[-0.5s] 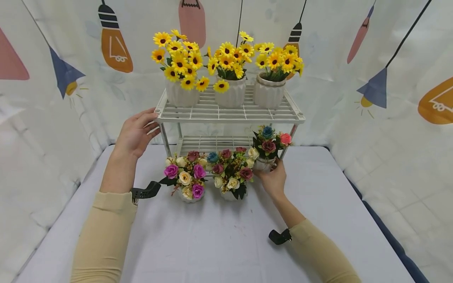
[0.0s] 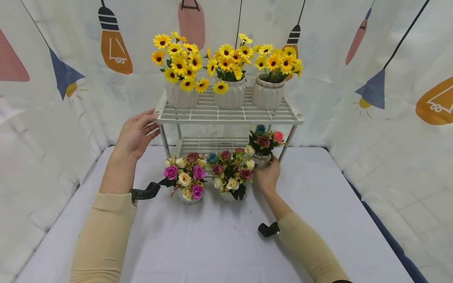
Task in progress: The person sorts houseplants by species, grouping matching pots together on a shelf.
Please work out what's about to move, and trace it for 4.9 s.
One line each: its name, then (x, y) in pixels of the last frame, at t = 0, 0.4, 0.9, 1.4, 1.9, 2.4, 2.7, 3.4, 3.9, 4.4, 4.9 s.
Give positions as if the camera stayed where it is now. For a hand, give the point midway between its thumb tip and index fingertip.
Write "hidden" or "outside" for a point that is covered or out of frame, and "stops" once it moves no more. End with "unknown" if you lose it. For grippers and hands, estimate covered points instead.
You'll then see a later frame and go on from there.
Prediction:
white pot of cream, mauve and blue roses: (229, 175) (229, 175) (229, 175) (229, 175) (229, 175) (229, 175) (230, 174) (230, 173) (231, 172) (236, 159) (233, 148)
right hand: (257, 162) (259, 164) (260, 164) (256, 173) (245, 186) (227, 192) (224, 190) (226, 188) (228, 186) (234, 174) (225, 165)

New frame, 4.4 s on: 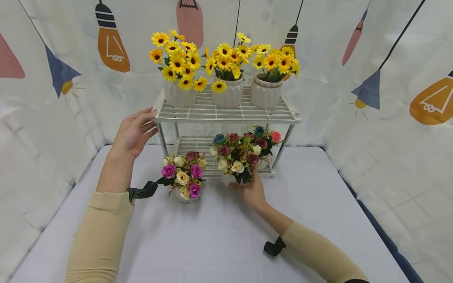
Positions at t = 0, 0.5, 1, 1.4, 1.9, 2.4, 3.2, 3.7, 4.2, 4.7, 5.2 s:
white pot of cream, mauve and blue roses: (234, 158) (230, 147) stops
white pot of magenta and cream roses: (184, 177) (184, 177) (184, 177) (184, 177) (184, 177) (184, 177) (184, 177) (184, 177) (185, 178) (190, 175) (197, 164)
right hand: (231, 173) (223, 164) (221, 161) (222, 162) (221, 169) (208, 180) (187, 191) (184, 188) (184, 189) (188, 188) (192, 179)

